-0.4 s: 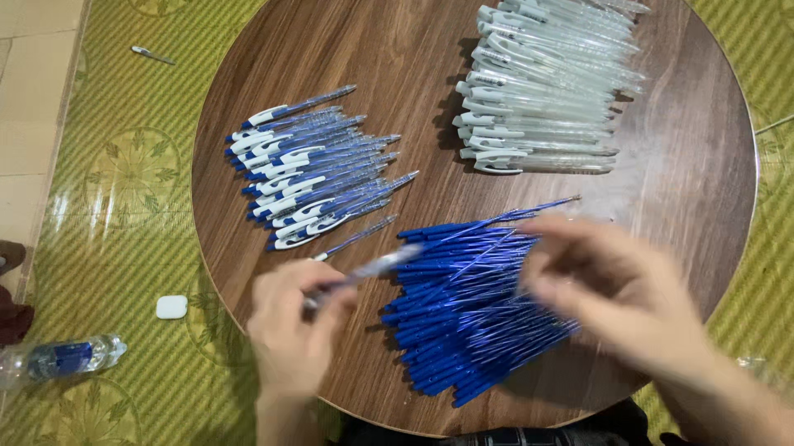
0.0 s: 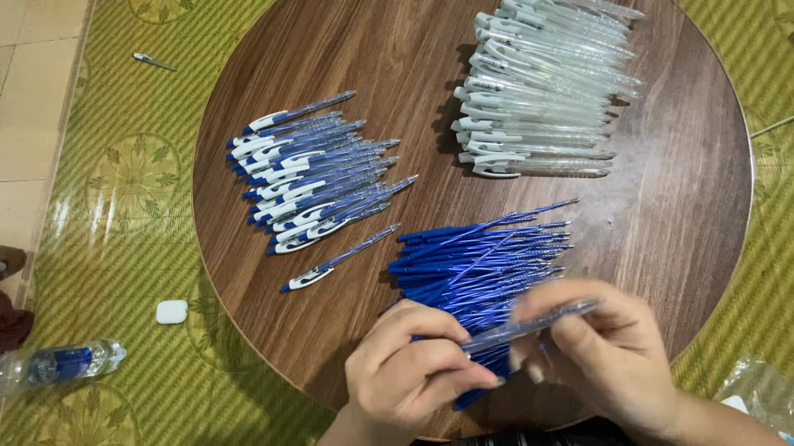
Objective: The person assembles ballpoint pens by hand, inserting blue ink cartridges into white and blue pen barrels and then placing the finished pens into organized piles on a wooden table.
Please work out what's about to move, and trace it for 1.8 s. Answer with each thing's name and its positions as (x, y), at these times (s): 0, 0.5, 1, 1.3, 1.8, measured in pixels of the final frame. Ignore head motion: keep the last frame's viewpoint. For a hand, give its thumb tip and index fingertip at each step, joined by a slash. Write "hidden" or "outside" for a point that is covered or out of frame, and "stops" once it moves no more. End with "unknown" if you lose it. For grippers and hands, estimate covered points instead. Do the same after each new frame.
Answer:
clear pen barrel with white clip: (516, 330) (552, 292) (635, 265) (644, 253) (546, 80)
blue ink cartridge: (506, 332) (540, 297) (507, 308) (466, 321) hidden
left hand: (492, 382)/(466, 355) (436, 348)/(454, 324) (397, 323)/(444, 280) (459, 344)/(466, 314) (476, 312)/(470, 298)
right hand: (566, 324)/(528, 286) (619, 260)/(576, 273) (771, 217)/(703, 241) (694, 211)/(731, 244) (565, 90)/(574, 82)

